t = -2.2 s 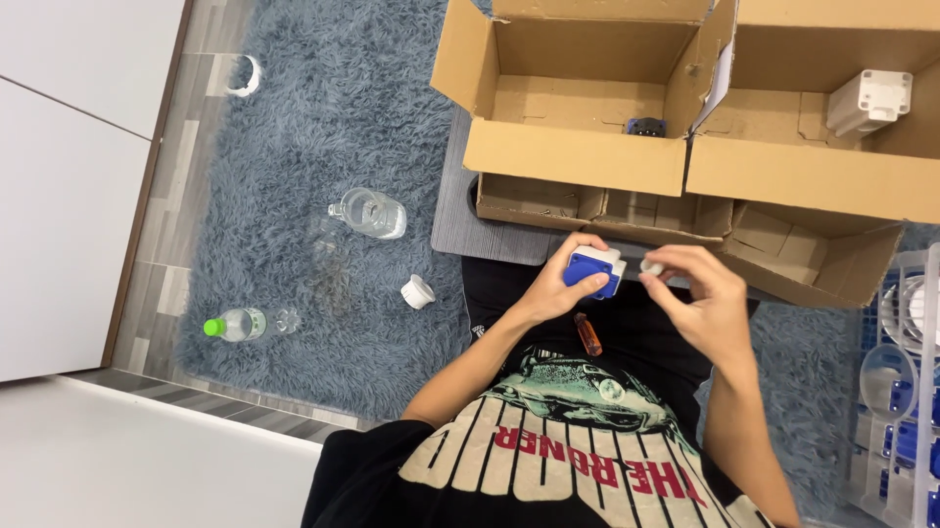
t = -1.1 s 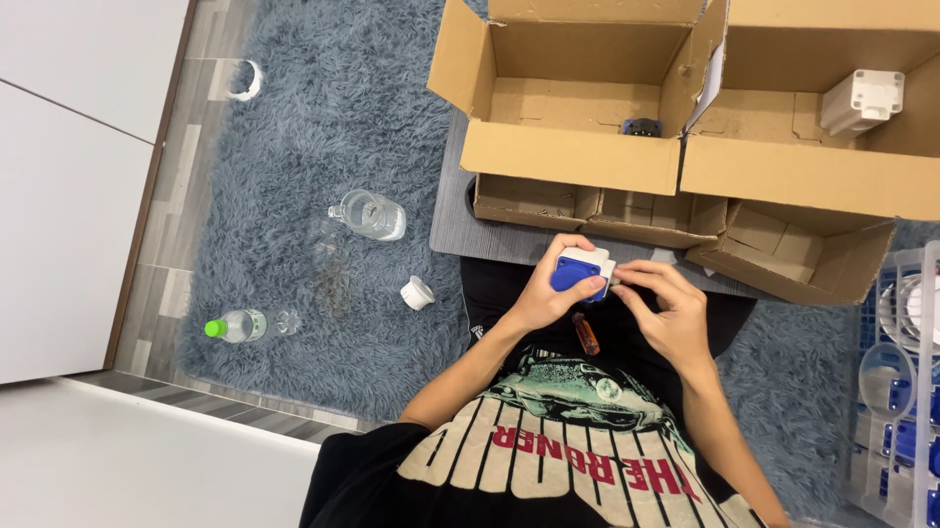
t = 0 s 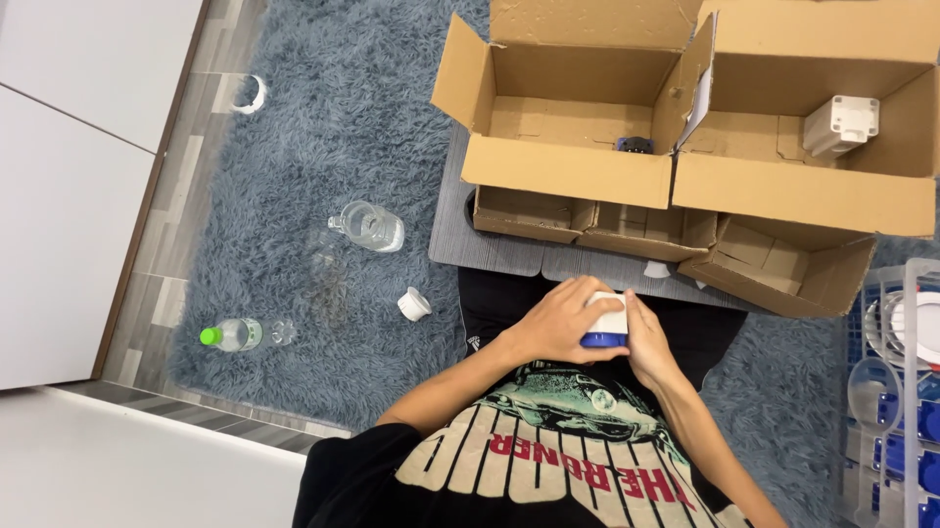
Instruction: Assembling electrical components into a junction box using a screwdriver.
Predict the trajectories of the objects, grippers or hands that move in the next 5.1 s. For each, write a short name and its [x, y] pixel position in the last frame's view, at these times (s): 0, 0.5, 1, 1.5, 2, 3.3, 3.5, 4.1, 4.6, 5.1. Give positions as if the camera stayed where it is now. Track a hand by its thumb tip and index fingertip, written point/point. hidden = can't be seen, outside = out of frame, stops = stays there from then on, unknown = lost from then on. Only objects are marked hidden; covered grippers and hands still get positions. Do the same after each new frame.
blue and white socket box: [605, 321] [590, 288] [598, 283] [599, 274] [600, 272] [598, 272] [598, 272] [598, 272] [598, 272] [605, 280]
orange-handled screwdriver: [582, 348] [582, 348] [582, 357] [639, 334] [639, 222] [689, 200] [698, 202] [702, 210] [763, 230] [696, 224]
small dark screw: hidden hidden hidden hidden hidden [545, 204] [543, 206] [542, 212] [605, 265] [627, 251]
left hand: [623, 354]/[625, 308] [613, 319]/[593, 262] [611, 308]/[597, 259] [610, 298]/[594, 250] [606, 298]/[585, 252] [540, 211]/[543, 199] [540, 212]/[544, 204] [536, 221]/[538, 209] [600, 278]/[601, 263] [618, 306]/[607, 284]
right hand: [631, 290]/[602, 307] [591, 333]/[587, 326] [562, 377]/[565, 351] [642, 353]/[643, 338] [666, 231]/[669, 205] [749, 199]/[784, 175] [767, 202]/[803, 179] [790, 215]/[819, 188] [843, 220]/[808, 198] [746, 227]/[717, 234]

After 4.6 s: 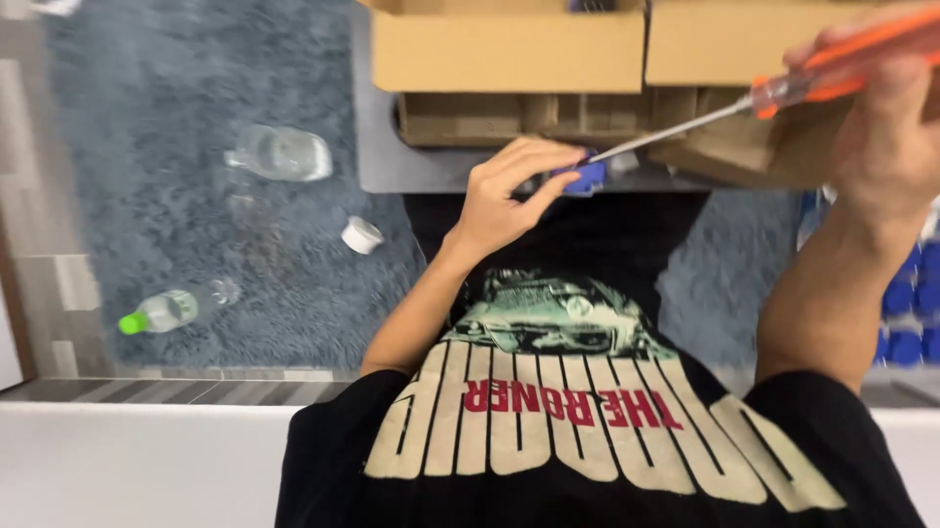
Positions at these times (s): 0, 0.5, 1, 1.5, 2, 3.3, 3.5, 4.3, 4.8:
orange-handled screwdriver: [793, 88] [715, 102] [695, 91] [670, 93] [678, 101] [665, 94] [670, 90] [670, 95] [664, 123]
small dark screw: [585, 160] [611, 139] hidden hidden hidden hidden hidden hidden hidden
left hand: [579, 178]/[580, 160] [596, 199]/[582, 177] stops
right hand: [901, 59]/[843, 29] [774, 87]/[724, 98] [710, 87]/[767, 4] [636, 99]/[703, 7] [689, 111]/[686, 9] [628, 102]/[662, 22] [607, 92]/[673, 15] [606, 103]/[670, 31] [671, 155]/[651, 65]

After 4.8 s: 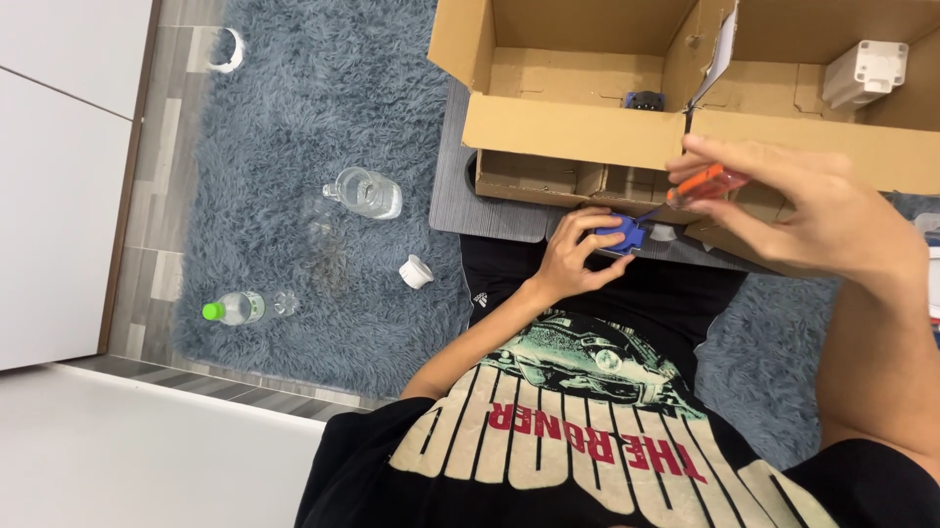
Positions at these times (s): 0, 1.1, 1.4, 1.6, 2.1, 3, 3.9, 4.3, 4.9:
orange-handled screwdriver: [693, 188] [687, 178] [684, 184] [690, 197] [726, 181] [642, 170] [740, 197] [754, 208] [788, 237]
left hand: [631, 258]/[621, 238] [631, 257]/[621, 239] [632, 258]/[620, 238] [632, 258]/[621, 239] [631, 258]/[620, 238] [633, 258]/[622, 238] [565, 200]/[568, 184] [563, 213]/[563, 200] [621, 271]/[621, 234]
right hand: [699, 216]/[683, 142] [648, 188]/[682, 126] [666, 206]/[668, 145] [694, 223]/[669, 159] [706, 190]/[773, 115] [639, 180]/[661, 127] [772, 200]/[846, 165] [795, 212]/[865, 177] [842, 239]/[824, 201]

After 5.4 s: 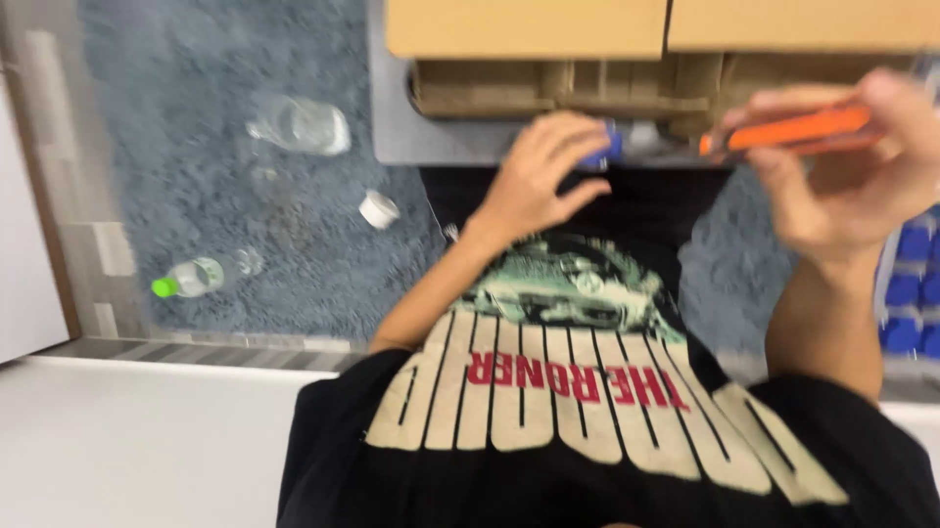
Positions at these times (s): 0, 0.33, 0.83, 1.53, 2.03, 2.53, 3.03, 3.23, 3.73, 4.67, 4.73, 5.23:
blue and white socket box: [599, 145] [593, 145] [590, 151] [586, 157] stops
orange-handled screwdriver: [756, 136] [711, 144] [703, 143] [670, 157] [676, 150] [670, 149] [666, 178] [659, 171] [660, 158] [653, 200] [657, 207] [670, 168]
left hand: [612, 186]/[609, 140] [613, 172]/[605, 140] [611, 169]/[601, 150] [608, 173]/[598, 156] stops
right hand: [759, 144]/[866, 81] [723, 153]/[796, 85] [655, 140]/[765, 68] [647, 167]/[695, 95] [660, 152]/[663, 85] [632, 170]/[673, 88] [694, 186]/[670, 87] [656, 190]/[651, 115] [637, 160]/[652, 94] [675, 219]/[626, 166] [683, 217]/[630, 178] [602, 176]/[673, 105]

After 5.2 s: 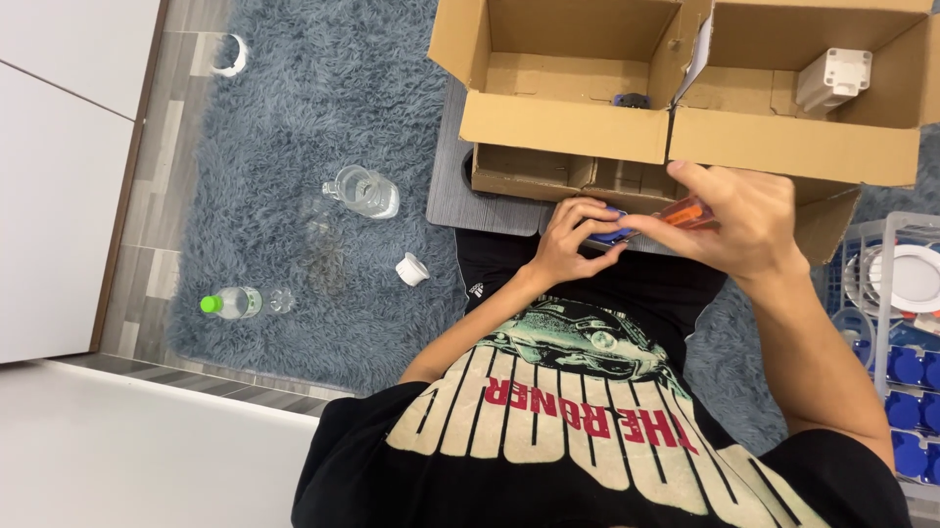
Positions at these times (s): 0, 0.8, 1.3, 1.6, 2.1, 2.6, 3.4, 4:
orange-handled screwdriver: [676, 217] [668, 222] [667, 217] [727, 191] [603, 174] [639, 167] [716, 196] [721, 206]
left hand: [624, 243]/[618, 227] [624, 244]/[617, 228] [626, 246]/[617, 229] [623, 246]/[617, 230] [624, 241]/[624, 228] [626, 242]/[626, 229] [554, 210]/[560, 195] [536, 202]/[542, 200]
right hand: [622, 223]/[678, 168] [629, 237]/[658, 179] [656, 243]/[669, 180] [741, 196]/[809, 146] [605, 178]/[637, 160] [637, 169]/[672, 137] [748, 198]/[811, 166] [756, 212]/[815, 184]

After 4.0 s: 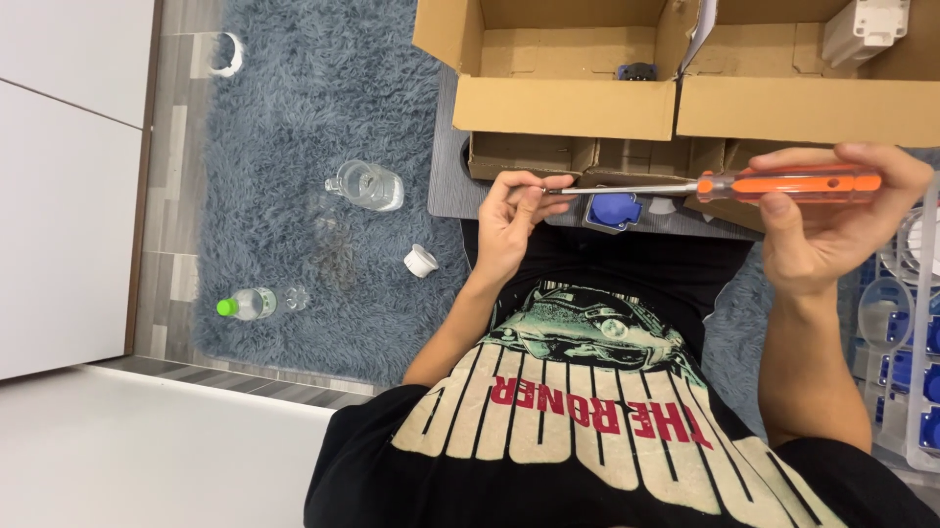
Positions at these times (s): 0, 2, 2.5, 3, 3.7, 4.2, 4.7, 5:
orange-handled screwdriver: [734, 186] [528, 175] [554, 176] [616, 187] [607, 202] stops
left hand: [536, 191]/[542, 188] [559, 197]/[502, 153] [581, 196]/[536, 155] [627, 228]/[616, 173] [637, 231]/[643, 179] [636, 232]/[648, 177] [641, 222]/[651, 174] [643, 233]/[659, 178]

